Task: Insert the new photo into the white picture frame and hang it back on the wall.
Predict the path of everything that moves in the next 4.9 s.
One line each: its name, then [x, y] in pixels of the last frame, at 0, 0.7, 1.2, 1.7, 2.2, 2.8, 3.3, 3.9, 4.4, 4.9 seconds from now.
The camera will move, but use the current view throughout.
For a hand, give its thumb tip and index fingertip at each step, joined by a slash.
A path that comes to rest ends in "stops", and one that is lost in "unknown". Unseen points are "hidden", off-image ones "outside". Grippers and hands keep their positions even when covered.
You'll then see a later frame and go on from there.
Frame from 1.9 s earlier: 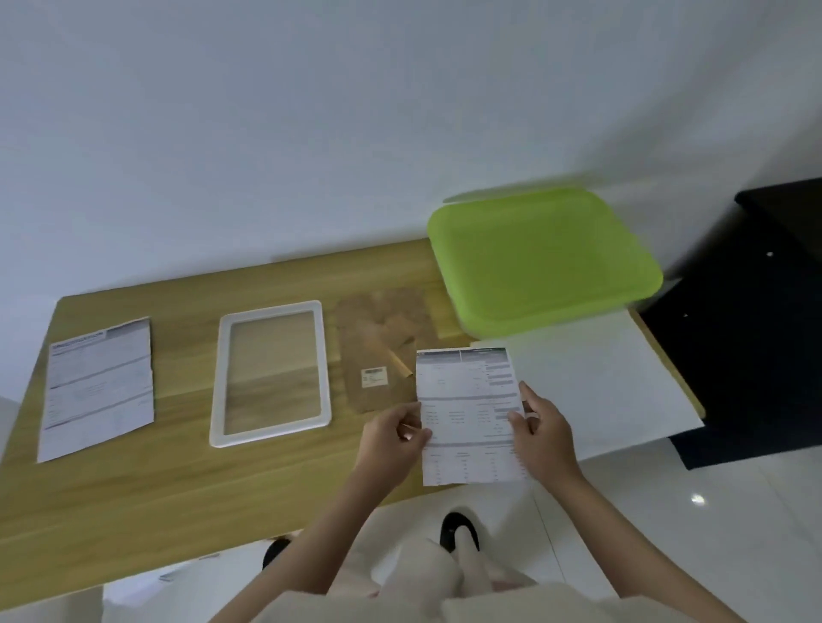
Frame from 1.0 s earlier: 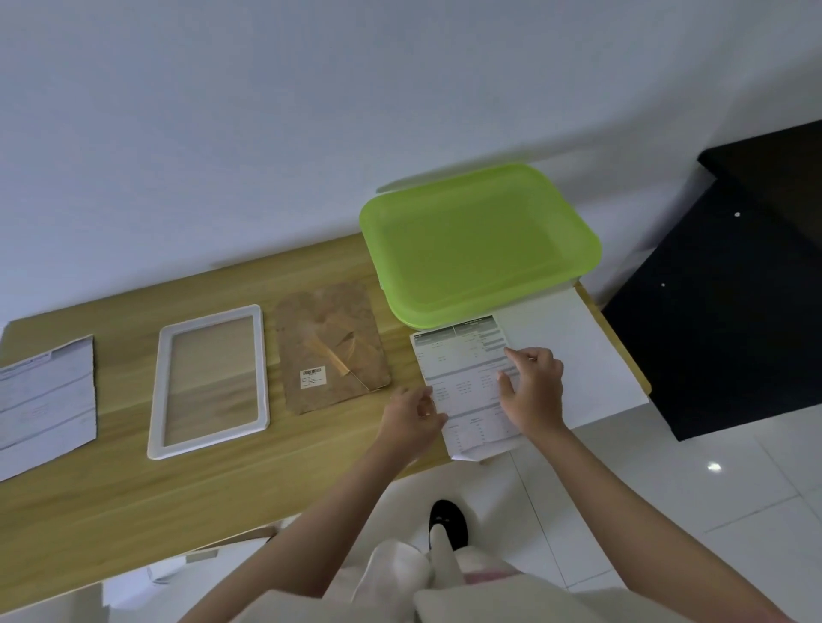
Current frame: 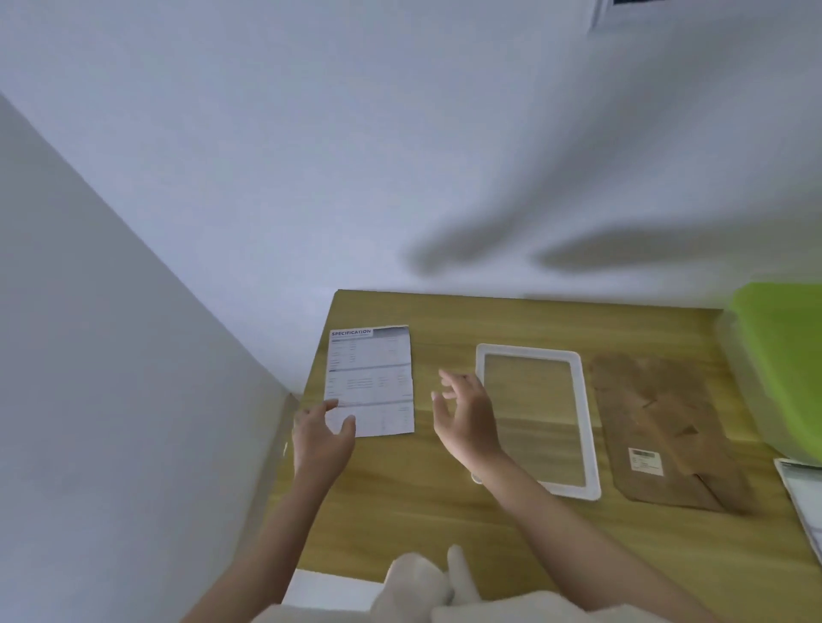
car photo with specification text on the back: [370, 380] [374, 381] [481, 398] [522, 419] [516, 414] [481, 397] [481, 397] [481, 397] hidden hidden
brown backing board: [665, 430] [665, 430] [665, 430] [665, 430] [665, 430] [659, 428] [667, 447] [573, 413] [529, 407] [526, 417]
left hand: [352, 416]/[337, 400] [342, 394]/[330, 378] [436, 404]/[434, 380] [494, 436]/[483, 398] [506, 450]/[492, 422] [670, 499]/[632, 458] [667, 525]/[624, 466] [549, 479]/[531, 430] [494, 464]/[480, 421] [485, 471]/[478, 429]
right hand: [437, 394]/[438, 372] [409, 374]/[406, 344] [524, 395]/[527, 369] [576, 429]/[576, 423] [597, 438]/[602, 412] [712, 476]/[730, 447] [729, 492]/[741, 454] [618, 455]/[633, 416] [563, 442]/[586, 409] [555, 454]/[585, 418]

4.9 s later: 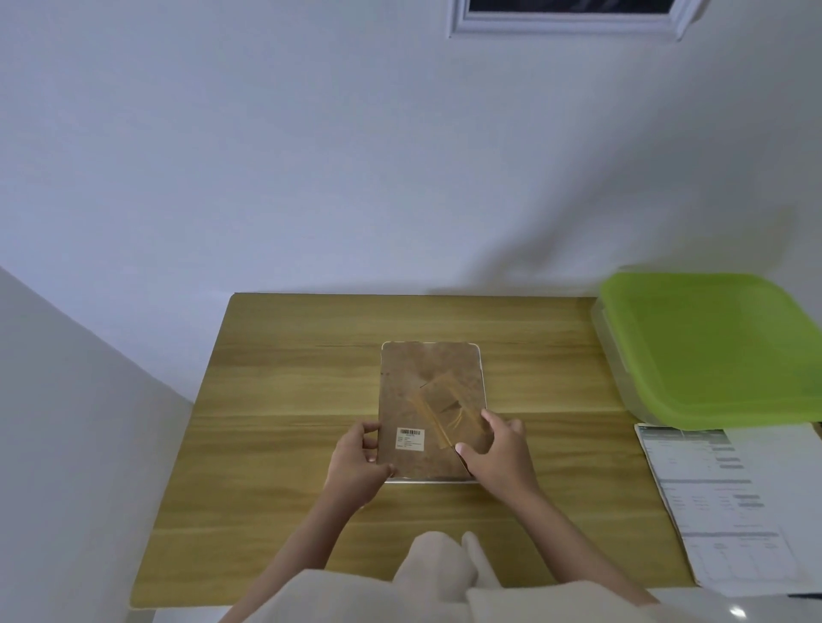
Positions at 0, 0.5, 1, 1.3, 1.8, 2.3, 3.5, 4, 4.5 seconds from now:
car photo with specification text on the back: hidden hidden hidden hidden hidden hidden hidden [464, 336] [589, 332]
white picture frame: [433, 412] [433, 412] [433, 412] [433, 412] [433, 412] [433, 412] [446, 395] [473, 355] [614, 339]
brown backing board: [433, 411] [434, 412] [435, 412] [435, 414] [435, 415] [432, 413] [452, 395] hidden hidden
left hand: [392, 469]/[385, 428] [387, 460]/[383, 425] [386, 457]/[386, 400] [381, 464]/[385, 390] [379, 464]/[383, 392] [382, 465]/[387, 365] [428, 435]/[431, 385] [506, 445]/[505, 406] [569, 395]/[573, 350]
right hand: [457, 444]/[485, 407] [460, 450]/[486, 417] [455, 451]/[477, 385] [451, 420]/[473, 353] [452, 425]/[468, 352] [455, 424]/[459, 346] [454, 404]/[465, 366] [514, 356]/[542, 298] [690, 328]/[684, 299]

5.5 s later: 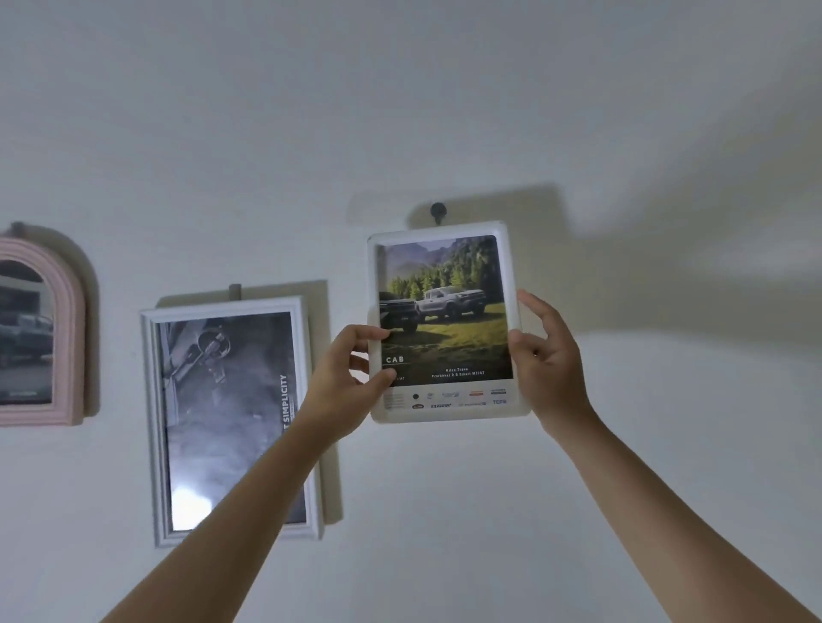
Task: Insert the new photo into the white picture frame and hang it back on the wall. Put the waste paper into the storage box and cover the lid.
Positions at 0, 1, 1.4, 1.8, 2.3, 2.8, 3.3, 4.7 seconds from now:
car photo with specification text on the back: [443, 321] [445, 298] [445, 298] hidden hidden hidden hidden hidden
white picture frame: [444, 322] [445, 298] [445, 298] hidden hidden hidden hidden hidden
left hand: [391, 370]/[389, 338] [401, 381]/[390, 336] [429, 603]/[408, 548] outside outside outside outside outside
right hand: [513, 331]/[514, 295] [508, 389]/[517, 353] [556, 607]/[560, 572] outside outside outside outside unknown

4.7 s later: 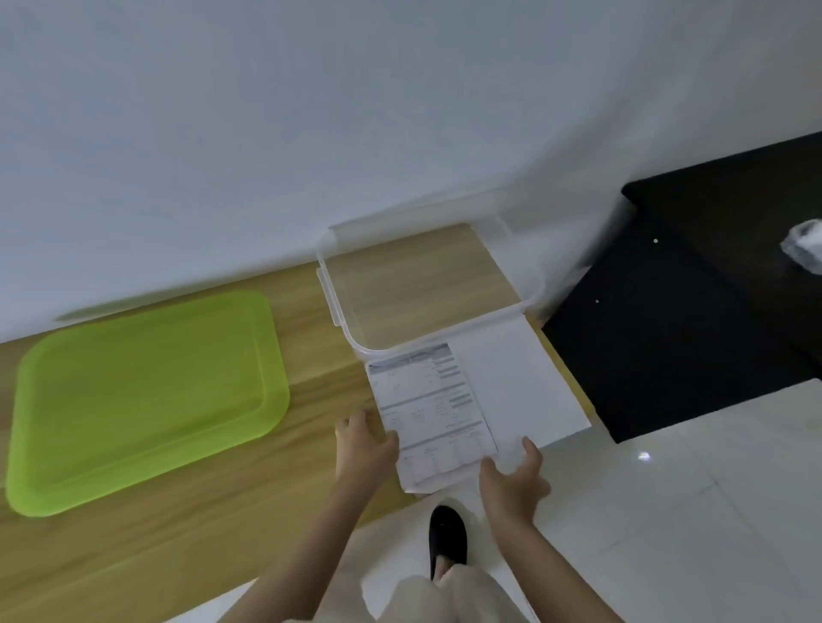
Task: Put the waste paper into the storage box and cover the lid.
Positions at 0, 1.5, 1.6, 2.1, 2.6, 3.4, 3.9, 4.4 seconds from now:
printed paper sheet: [430, 414] [447, 420] [450, 421] [541, 417] [458, 308] [391, 295] stops
large white paper sheets: [507, 388] [516, 387] [520, 389] [620, 376] [541, 278] [461, 273] stops
left hand: [394, 432]/[375, 408] [425, 437]/[411, 411] [430, 439]/[414, 410] [511, 430]/[495, 386] [432, 321]/[411, 290] [394, 311]/[361, 283] [381, 307]/[357, 281] [201, 399]/[171, 382]
right hand: [485, 461]/[522, 439] [485, 450]/[511, 435] [492, 449]/[522, 431] [578, 453]/[638, 425] [500, 349]/[550, 317] [403, 306]/[423, 295] [423, 304]/[438, 280] [281, 374]/[290, 350]

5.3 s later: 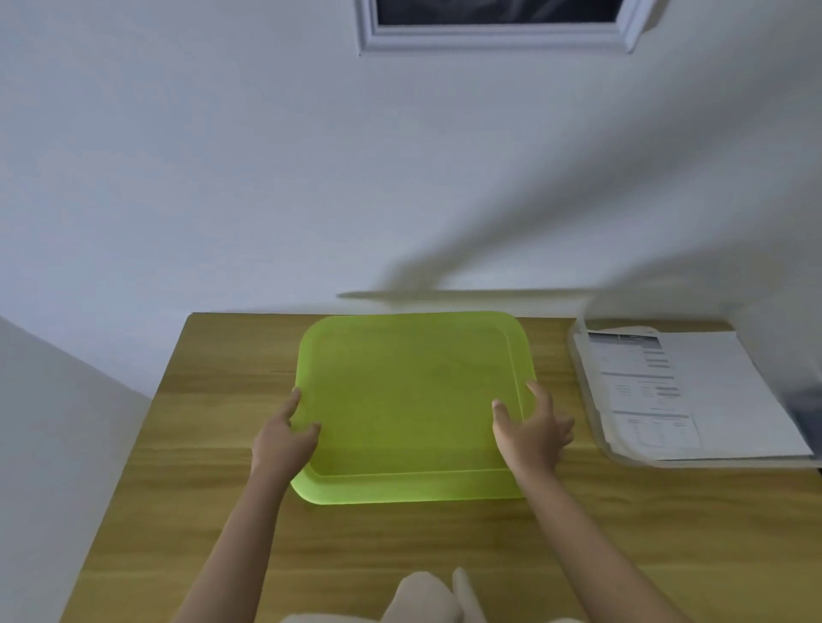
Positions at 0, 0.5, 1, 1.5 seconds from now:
green plastic lid: [416, 405] [591, 382] [723, 382] [713, 386]
left hand: [320, 426]/[298, 389] [489, 401]/[454, 361] [626, 393]/[586, 358] [628, 392]/[588, 358]
right hand: [496, 404]/[529, 383] [705, 377]/[731, 358] outside [810, 378]/outside

